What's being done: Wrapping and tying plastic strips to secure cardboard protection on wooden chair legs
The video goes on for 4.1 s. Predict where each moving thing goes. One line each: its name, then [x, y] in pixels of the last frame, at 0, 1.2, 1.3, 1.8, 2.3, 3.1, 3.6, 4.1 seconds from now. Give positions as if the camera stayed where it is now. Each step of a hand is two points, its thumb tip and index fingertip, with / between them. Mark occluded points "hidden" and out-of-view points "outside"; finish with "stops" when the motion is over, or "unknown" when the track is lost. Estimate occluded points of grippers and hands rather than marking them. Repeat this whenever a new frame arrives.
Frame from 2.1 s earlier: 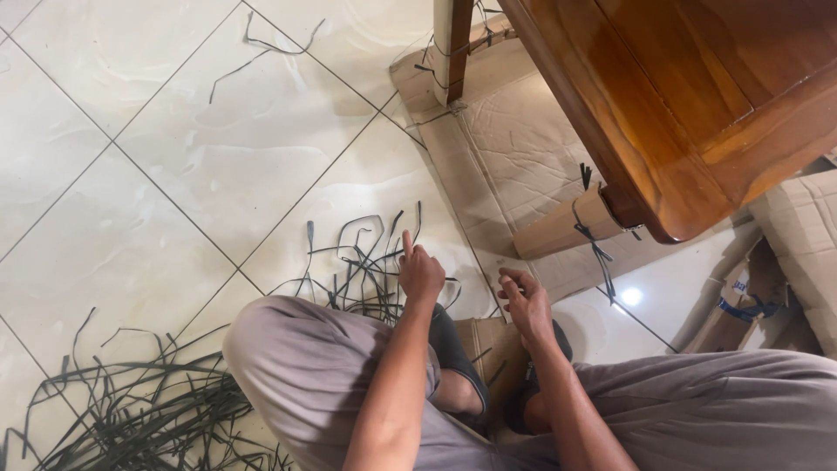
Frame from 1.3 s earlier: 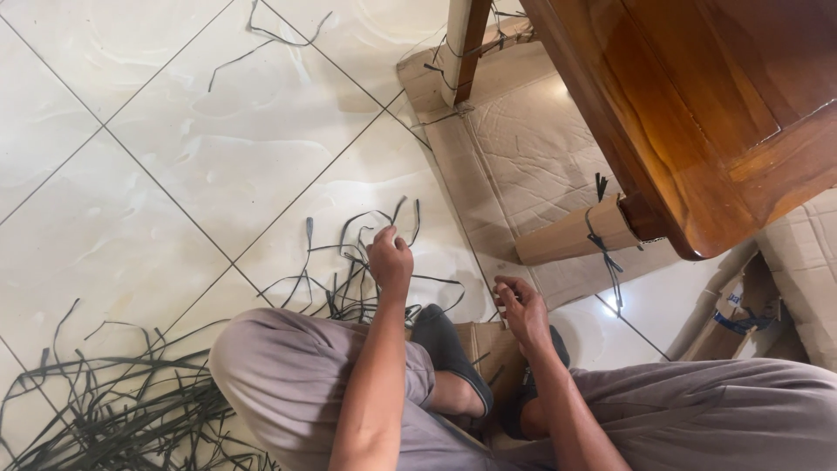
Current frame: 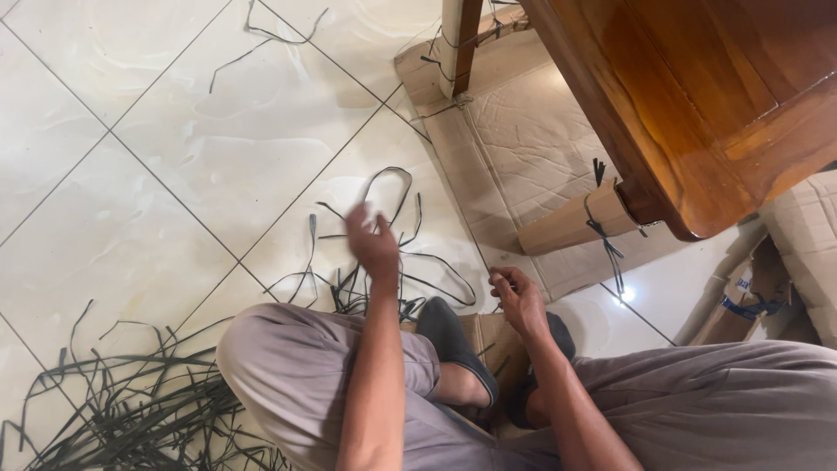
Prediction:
short black plastic strip: [343, 216] [477, 250] [495, 263] [507, 258] [447, 240] [539, 248] [590, 240] [566, 247]
left hand: [381, 214]/[364, 202] [469, 219]/[459, 197] [488, 231]/[484, 213] [504, 253]/[505, 238] [445, 208]/[449, 210] [534, 234]/[532, 237] [549, 201]/[546, 196] [562, 191]/[575, 198]
right hand: [496, 277]/[492, 272] [512, 263]/[511, 254] [516, 260]/[517, 254] [503, 264]/[505, 259] [505, 311]/[508, 314] [545, 265]/[533, 271] [635, 272]/[630, 267] [595, 212]/[583, 217]

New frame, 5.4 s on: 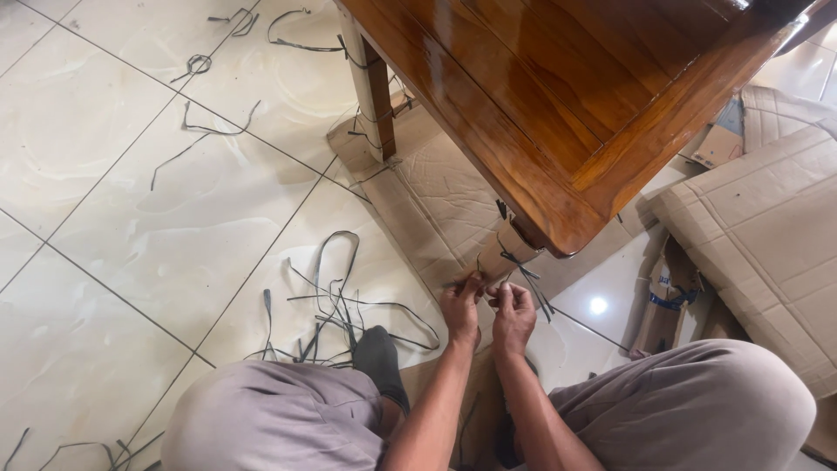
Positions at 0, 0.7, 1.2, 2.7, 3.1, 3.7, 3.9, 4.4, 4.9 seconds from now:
left hand: [482, 274]/[481, 280] [486, 287]/[481, 285] [484, 287]/[484, 277] [484, 286]/[489, 290] [482, 291]/[484, 294] [482, 272]/[485, 276] [486, 275]/[485, 277] [490, 289]/[488, 276] [485, 281]/[483, 278]
right hand: [506, 285]/[506, 285] [491, 285]/[490, 289] [485, 284]/[488, 285] [505, 298]/[498, 288] [498, 295]/[491, 284] [493, 285]/[494, 285] [495, 285]/[500, 281] [489, 287]/[490, 284] [498, 283]/[500, 282]

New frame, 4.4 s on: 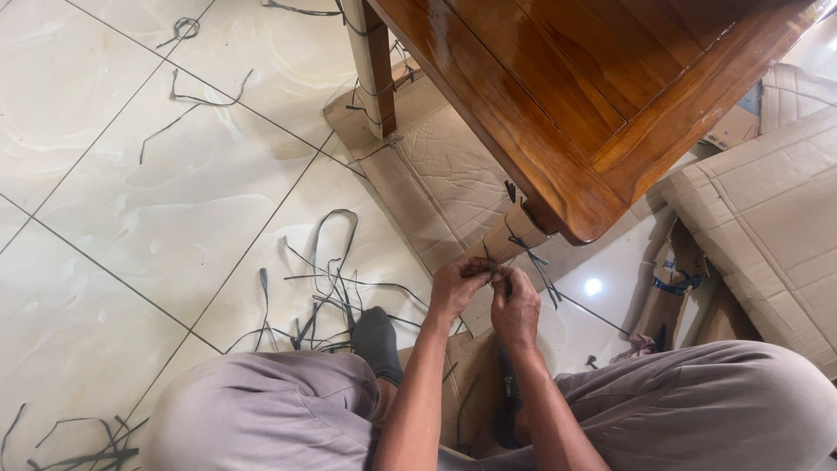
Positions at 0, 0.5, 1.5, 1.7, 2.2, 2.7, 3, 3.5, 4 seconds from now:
left hand: [495, 278]/[493, 265] [491, 271]/[489, 267] [483, 262]/[490, 264] [485, 262]/[493, 263] [479, 258]/[489, 255] [486, 266]/[491, 267] [491, 270]/[491, 272] [493, 272]/[494, 271] [497, 255]/[498, 259]
right hand: [495, 276]/[496, 274] [504, 273]/[506, 272] [515, 271]/[512, 271] [509, 280]/[500, 268] [520, 269]/[507, 264] [514, 274]/[511, 268] [506, 269]/[505, 259] stops

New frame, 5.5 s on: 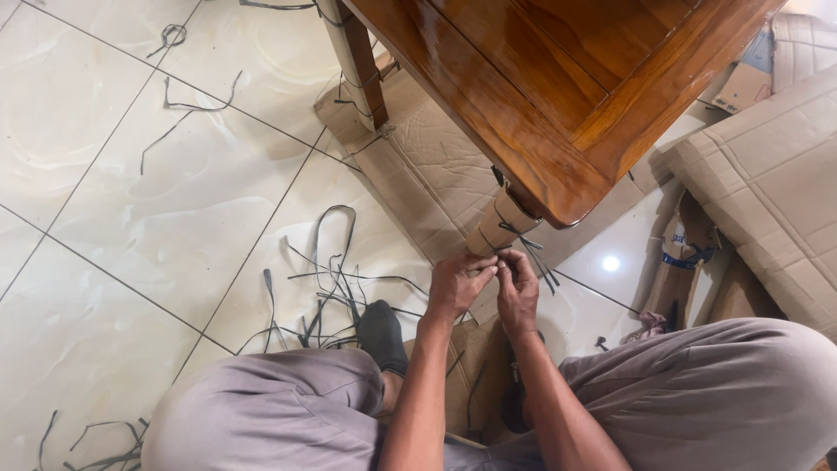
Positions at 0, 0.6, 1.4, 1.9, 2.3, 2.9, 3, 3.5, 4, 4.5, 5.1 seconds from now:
left hand: [492, 272]/[496, 262] [484, 264]/[492, 259] [492, 255]/[488, 257] [490, 255]/[486, 255] [488, 253]/[486, 252] [487, 252]/[489, 253] [486, 252]/[489, 252] [500, 256]/[500, 260] [500, 253]/[500, 256] [500, 257]/[493, 260] [451, 273]/[449, 271]
right hand: [502, 262]/[499, 252] [493, 263]/[496, 255] [496, 258]/[495, 254] [498, 258]/[495, 253] [505, 256]/[512, 248] [520, 250]/[531, 248] [521, 250]/[532, 250] [511, 262]/[516, 257] [507, 266]/[516, 256] [499, 268]/[501, 263] [481, 285]/[481, 286]

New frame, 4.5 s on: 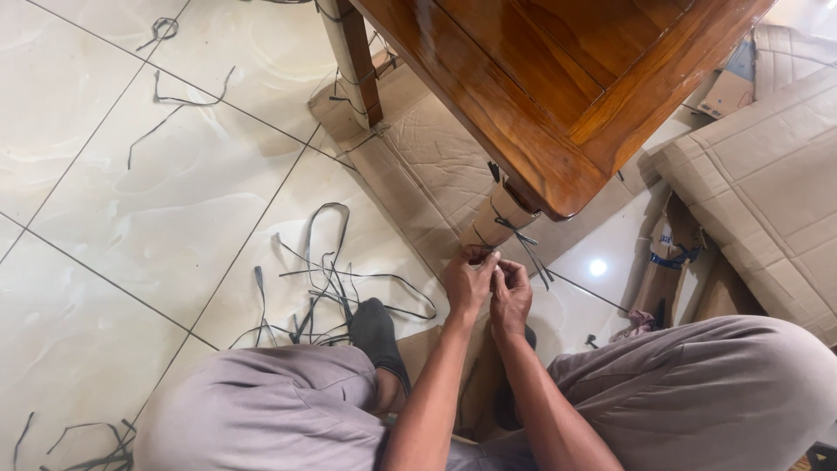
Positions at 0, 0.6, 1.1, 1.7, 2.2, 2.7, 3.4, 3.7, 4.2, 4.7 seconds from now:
long bent black plastic strip: [390, 276] [390, 276] [390, 276] [385, 271] [398, 261] [398, 266] [384, 268] [390, 278] [391, 282] [393, 286]
left hand: [497, 257]/[490, 259] [447, 273]/[445, 270] [419, 291]/[414, 287] [400, 300]/[394, 295] [371, 321]/[352, 317] [353, 312]/[351, 306] [406, 273]/[397, 269] [346, 271]/[343, 268] [321, 275]/[320, 273] [261, 309]/[263, 302]
right hand: [495, 267]/[497, 263] [477, 284]/[477, 285] [443, 313]/[443, 306] [417, 326]/[418, 303] [426, 311]/[437, 288] [426, 313]/[430, 298] [408, 291]/[407, 288] [429, 288]/[426, 293] [444, 289]/[441, 296] [407, 315]/[410, 314]

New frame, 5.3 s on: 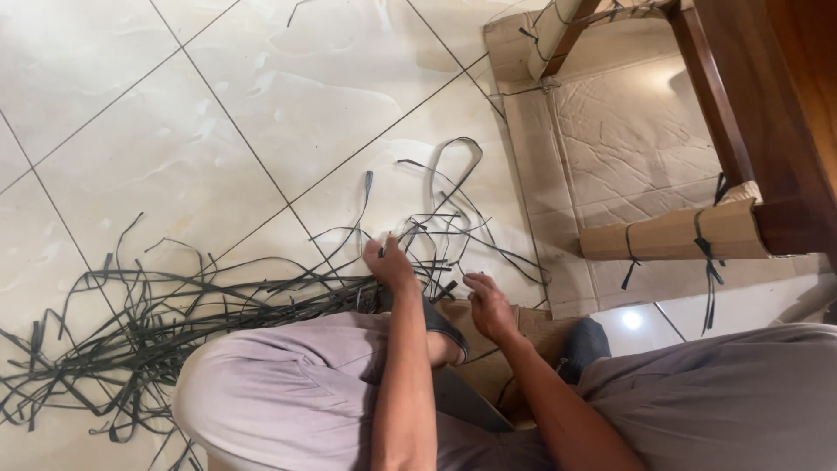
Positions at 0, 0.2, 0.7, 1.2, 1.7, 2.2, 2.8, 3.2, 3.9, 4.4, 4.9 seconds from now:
short black plastic strip: [399, 242] [450, 238] [514, 234] [555, 248] [623, 265] [616, 246] [606, 238] [601, 253] [605, 267] [607, 269] [599, 264]
left hand: [388, 232]/[374, 238] [443, 242]/[449, 216] [490, 227]/[497, 231] [539, 220]/[542, 234] [612, 233]/[611, 231] [625, 220]/[637, 216] [597, 232]/[594, 233] [602, 256]/[596, 260] [612, 273]/[602, 274] [599, 274]/[599, 269] [583, 277]/[585, 278]
right hand: [473, 295]/[462, 279] [470, 263]/[471, 256] [539, 240]/[535, 232] [565, 263]/[563, 271] [665, 289]/[662, 291] [639, 256]/[637, 260] [657, 258]/[643, 260] [635, 278]/[628, 278] [606, 284]/[599, 280] [620, 289]/[618, 279] [606, 281]/[604, 270]

